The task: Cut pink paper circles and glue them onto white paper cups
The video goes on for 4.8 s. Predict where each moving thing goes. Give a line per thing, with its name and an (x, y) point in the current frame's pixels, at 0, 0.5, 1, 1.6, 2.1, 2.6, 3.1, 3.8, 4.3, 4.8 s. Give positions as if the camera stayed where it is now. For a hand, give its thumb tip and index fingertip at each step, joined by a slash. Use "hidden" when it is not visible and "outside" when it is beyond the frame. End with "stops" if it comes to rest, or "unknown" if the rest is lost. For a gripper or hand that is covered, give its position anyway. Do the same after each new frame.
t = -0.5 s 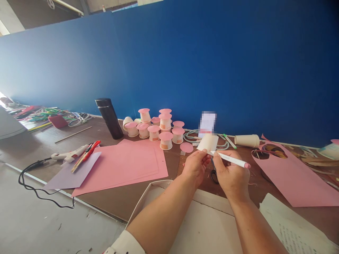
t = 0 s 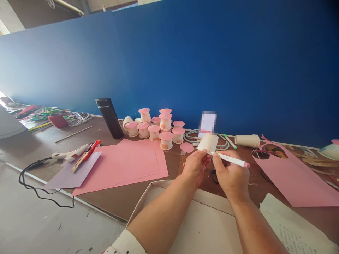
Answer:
white marker with pink end: (230, 159) (229, 159) (244, 162) (239, 161) (238, 161) (236, 160) stops
left hand: (206, 149)/(206, 150) (205, 150)/(205, 150) (203, 149)/(205, 149) (208, 152)/(207, 149) (210, 152)/(210, 148) (213, 151)/(212, 148) (214, 151)/(212, 149) (213, 151)/(212, 148) (210, 152)/(210, 148) (209, 152)/(209, 149)
right hand: (215, 153)/(217, 155) (214, 155)/(216, 155) (225, 149)/(227, 149) (221, 151)/(223, 150) (219, 151)/(222, 150) (218, 152)/(221, 152) stops

